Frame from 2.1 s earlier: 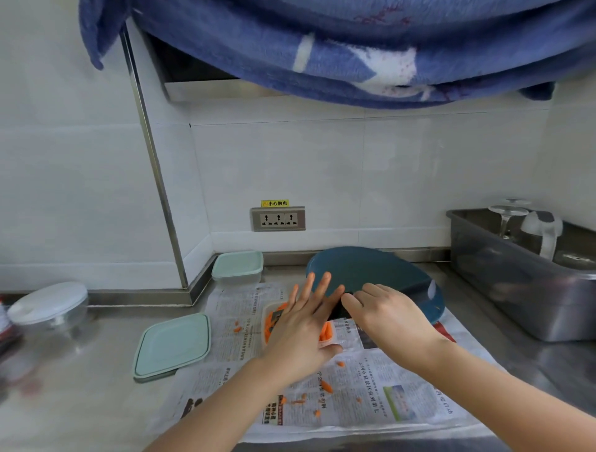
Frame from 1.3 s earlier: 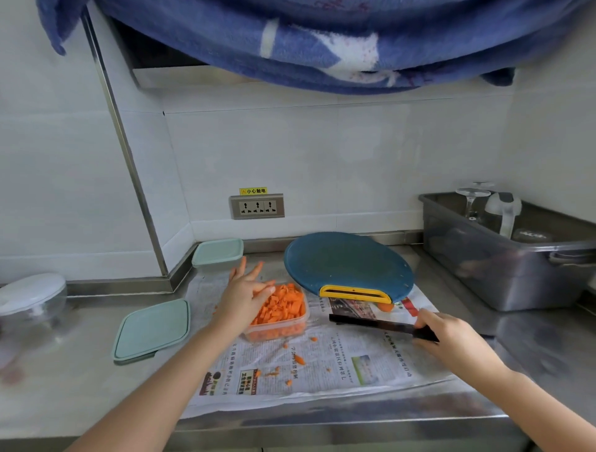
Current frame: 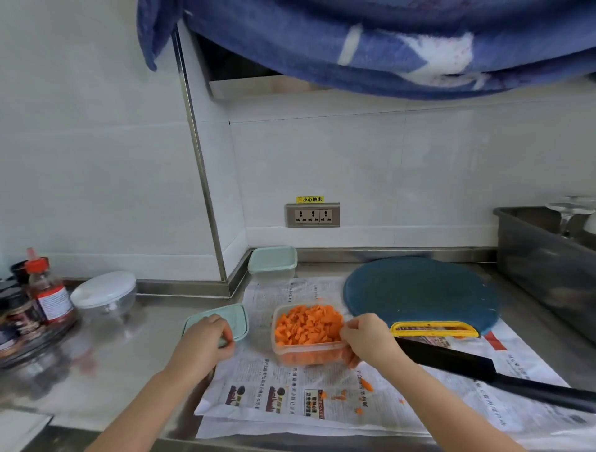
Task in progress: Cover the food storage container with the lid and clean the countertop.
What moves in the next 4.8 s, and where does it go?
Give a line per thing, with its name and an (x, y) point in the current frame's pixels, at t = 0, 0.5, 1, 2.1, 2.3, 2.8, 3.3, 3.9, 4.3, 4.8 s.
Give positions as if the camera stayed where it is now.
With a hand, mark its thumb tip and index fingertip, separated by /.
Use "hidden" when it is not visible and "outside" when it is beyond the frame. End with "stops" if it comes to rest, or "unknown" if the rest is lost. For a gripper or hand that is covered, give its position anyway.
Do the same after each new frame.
clear container of diced carrot: (309, 334) (295, 341) (295, 341) (304, 340) (322, 335) (310, 328) (323, 341) (326, 360) (335, 365) (333, 331)
mint green container lid: (220, 323) (229, 284) (273, 301) (298, 304) (323, 296) (308, 283) (325, 299) (328, 317) (335, 320) (329, 292)
left hand: (236, 341)/(233, 338) (220, 262)/(220, 264) (247, 297)/(252, 297) (284, 286)/(298, 298) (292, 282)/(305, 284) (275, 272)/(293, 267) (303, 290)/(308, 281) (298, 264)/(305, 291) (302, 277)/(297, 292) (286, 263)/(294, 277)
right hand: (346, 332)/(342, 345) (302, 331)/(317, 299) (328, 317)/(310, 313) (327, 281)/(322, 273) (352, 279)/(357, 269) (337, 281)/(345, 248) (355, 281)/(348, 263) (364, 282)/(349, 285) (358, 272)/(357, 297) (367, 266)/(355, 291)

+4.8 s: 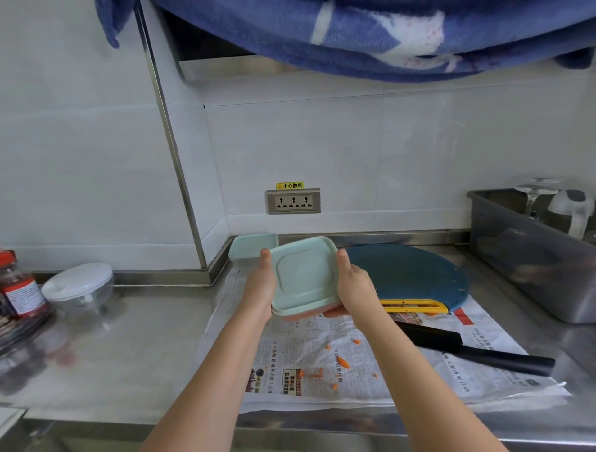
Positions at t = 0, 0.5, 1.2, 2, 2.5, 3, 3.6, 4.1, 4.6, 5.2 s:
clear container of diced carrot: (309, 312) (322, 293) (307, 290) (305, 227) (302, 250) (295, 256) stops
mint green container lid: (304, 275) (320, 262) (304, 262) (303, 215) (300, 237) (295, 243) stops
round teal cutting board with yellow handle: (400, 277) (400, 277) (400, 277) (400, 277) (400, 277) (392, 278) (376, 263) (362, 259) (261, 236) (251, 220)
left hand: (264, 248)/(272, 262) (310, 271)/(314, 275) (286, 279)/(293, 275) (290, 225)/(297, 233) (291, 239)/(295, 252) (331, 260)/(329, 266) (317, 257)/(328, 263) (297, 249)/(310, 247) (196, 243)/(214, 235) (187, 244)/(209, 239)
right hand: (343, 249)/(332, 274) (355, 255)/(347, 276) (331, 237)/(323, 261) (331, 203)/(322, 220) (360, 248)/(359, 253) (455, 275)/(453, 279) (454, 264)/(440, 261) (453, 273)/(446, 241) (347, 323)/(327, 296) (312, 278)/(305, 246)

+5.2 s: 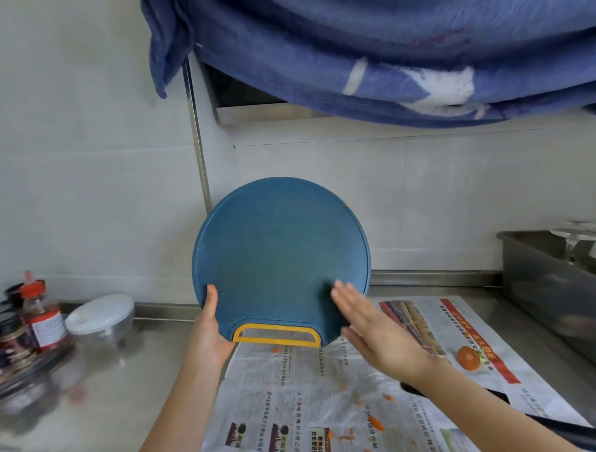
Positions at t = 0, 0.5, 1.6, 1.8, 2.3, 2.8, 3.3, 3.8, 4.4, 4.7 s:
round teal cutting board with yellow handle: (281, 261) (289, 261) (306, 250) (311, 247) (373, 259) (435, 297) (428, 320) (452, 334) stops
carrot top with green stem: (468, 358) (468, 358) (468, 358) (468, 358) (450, 365) (395, 376) (345, 385) stops
left hand: (215, 283)/(236, 278) (204, 281)/(239, 273) (230, 248)/(253, 251) (239, 253)/(263, 250) (312, 257)/(324, 258) (374, 286)/(381, 289) (379, 333)/(380, 332) (351, 322)/(347, 320) (282, 357)/(276, 337) (260, 350)/(256, 332)
right hand: (342, 324)/(334, 288) (339, 298)/(333, 262) (447, 314)/(450, 305) (452, 339)/(447, 334) (445, 332)/(444, 333) (389, 371)/(386, 368) (392, 369)/(384, 373) (393, 420)/(397, 376) (340, 343)/(337, 323) (313, 330)/(314, 316)

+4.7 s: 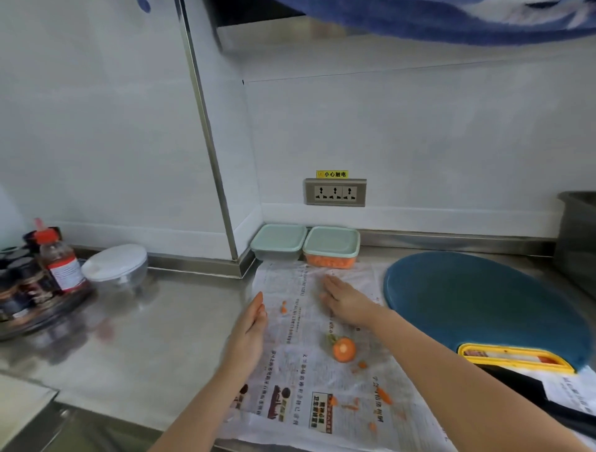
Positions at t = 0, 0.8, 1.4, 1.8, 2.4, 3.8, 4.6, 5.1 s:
left hand: (265, 310)/(262, 291) (280, 321)/(273, 298) (321, 325)/(307, 305) (301, 319)/(286, 305) (361, 348)/(354, 332) outside outside outside
right hand: (323, 293)/(325, 278) (310, 304)/(304, 293) (347, 305)/(342, 297) (318, 326)/(304, 325) (373, 386)/(383, 343) (331, 429)/(314, 429) outside outside

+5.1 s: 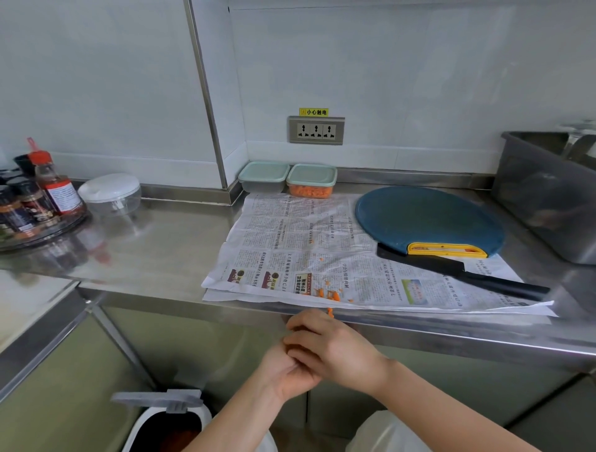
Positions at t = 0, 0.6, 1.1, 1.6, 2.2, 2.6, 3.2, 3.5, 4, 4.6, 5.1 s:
carrot top with green stem: hidden (295, 340) (297, 342) (284, 341) (295, 343) (296, 343) (293, 346) (285, 347) (284, 351) (284, 349) (286, 346)
small carrot scraps: (329, 295) (301, 357) (300, 359) (291, 359) (302, 361) (300, 363) (297, 370) (288, 369) (286, 374) (284, 374) (285, 369)
left hand: (317, 337)/(318, 335) (317, 337)/(342, 336) (316, 341)/(322, 328) (302, 341)/(318, 326) (311, 343)/(315, 325) (313, 340)/(320, 329) (305, 342)/(311, 336) (299, 339)/(310, 337) (302, 351)/(315, 345) (303, 350)/(320, 344) (305, 355)/(324, 348)
right hand: (289, 343)/(286, 340) (326, 311)/(326, 270) (320, 342)/(304, 326) (309, 300)/(304, 271) (307, 320)/(293, 310) (323, 326)/(299, 304) (319, 343)/(306, 316) (317, 332)/(299, 311) (313, 329)/(299, 317) (315, 303)/(301, 293) (321, 245)/(329, 224)

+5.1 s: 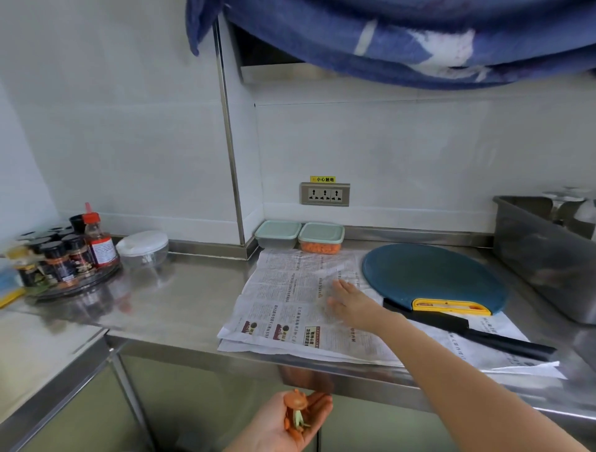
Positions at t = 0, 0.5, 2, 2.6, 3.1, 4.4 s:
carrot top with green stem: (295, 402) (298, 396) (294, 400) (285, 401) (242, 398) hidden
small carrot scraps: (293, 430) (297, 423) (293, 429) (283, 432) (242, 428) hidden
left hand: (313, 411)/(332, 405) (314, 405)/(333, 399) (312, 402)/(328, 400) (303, 400)/(315, 399) (257, 389)/(258, 390) outside
right hand: (329, 298)/(336, 279) (314, 342)/(300, 322) (307, 352)/(295, 336) (310, 397)/(291, 376) (252, 348)/(275, 370) (202, 393)/(191, 401)

